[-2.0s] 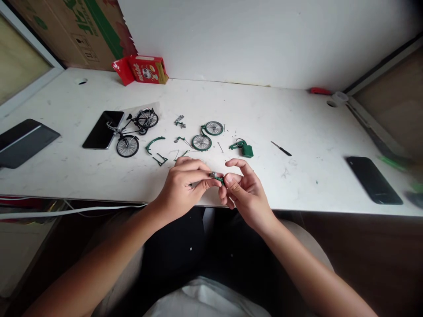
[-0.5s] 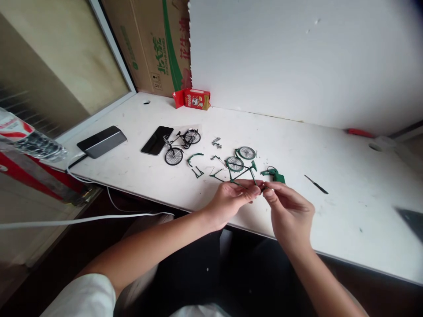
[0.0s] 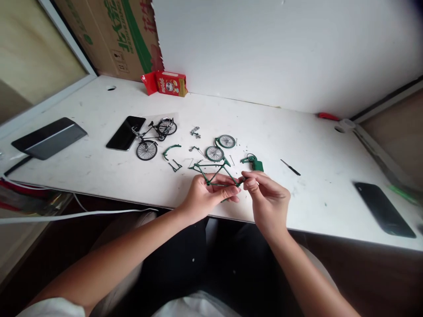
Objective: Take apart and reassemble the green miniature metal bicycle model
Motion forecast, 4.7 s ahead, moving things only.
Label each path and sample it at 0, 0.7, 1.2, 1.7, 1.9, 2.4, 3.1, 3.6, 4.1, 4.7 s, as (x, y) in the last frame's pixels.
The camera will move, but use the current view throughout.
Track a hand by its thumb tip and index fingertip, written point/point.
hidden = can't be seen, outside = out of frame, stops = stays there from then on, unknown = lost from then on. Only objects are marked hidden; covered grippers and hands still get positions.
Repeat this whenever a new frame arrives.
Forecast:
green miniature bicycle frame: (215, 174) (212, 178) (212, 178) (215, 177) (213, 178) (213, 177) (212, 185) (212, 187) (207, 182) (206, 186)
small silver metal tube: hidden hidden hidden hidden hidden (239, 185) (263, 189) stops
left hand: (245, 192)/(236, 186) (231, 187)/(225, 190) (233, 189)/(227, 190) (241, 195)/(230, 191) (241, 194)/(227, 191) (234, 190)/(224, 193) (224, 192)/(226, 199) (222, 193)/(226, 199) (226, 190)/(225, 195) (227, 189)/(222, 196)
right hand: (245, 179)/(242, 174) (236, 183)/(236, 185) (236, 183)/(236, 186) (241, 179)/(242, 183) (239, 179)/(241, 184) (240, 185)/(239, 184) (235, 183)/(235, 193) (233, 187)/(236, 196) (234, 184)/(231, 190) (234, 185)/(231, 192)

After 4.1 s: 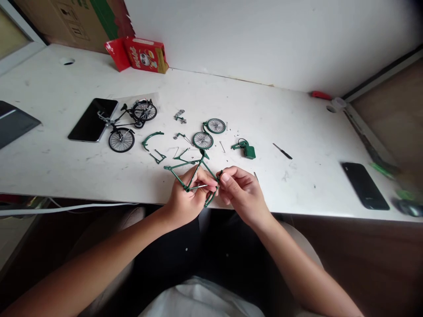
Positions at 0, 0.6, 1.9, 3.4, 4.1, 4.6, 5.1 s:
green miniature bicycle frame: (193, 174) (191, 178) (165, 133) (217, 197) (219, 200) (212, 195) (213, 208)
miniature handlebar with green grips: hidden hidden (202, 176) (224, 163) (225, 166) (229, 170) (232, 179)
left hand: (215, 181)/(213, 188) (215, 180)/(211, 188) (194, 143)/(187, 135) (209, 177)/(223, 170) (209, 183)/(225, 174) (215, 186)/(228, 184) (217, 194)/(230, 191)
right hand: (222, 174)/(220, 181) (223, 176)/(220, 183) (207, 175)/(201, 174) (228, 165)/(225, 163) (226, 175)/(231, 173) (228, 178)/(233, 176) (230, 185)/(236, 188)

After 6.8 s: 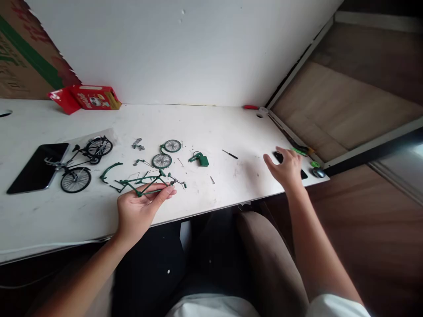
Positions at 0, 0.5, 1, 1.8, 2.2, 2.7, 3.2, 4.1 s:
right hand: (263, 156)/(273, 148) (282, 165)/(292, 158) (294, 159)/(291, 158) (298, 165)/(291, 160) stops

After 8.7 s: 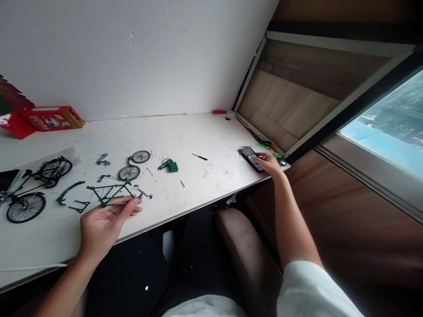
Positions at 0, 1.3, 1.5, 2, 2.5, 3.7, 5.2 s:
right hand: (251, 157)/(256, 156) (257, 155)/(258, 153) (257, 155)/(257, 154) (257, 155)/(257, 153) (259, 157)/(257, 155) (262, 156)/(256, 155) (241, 156)/(251, 150)

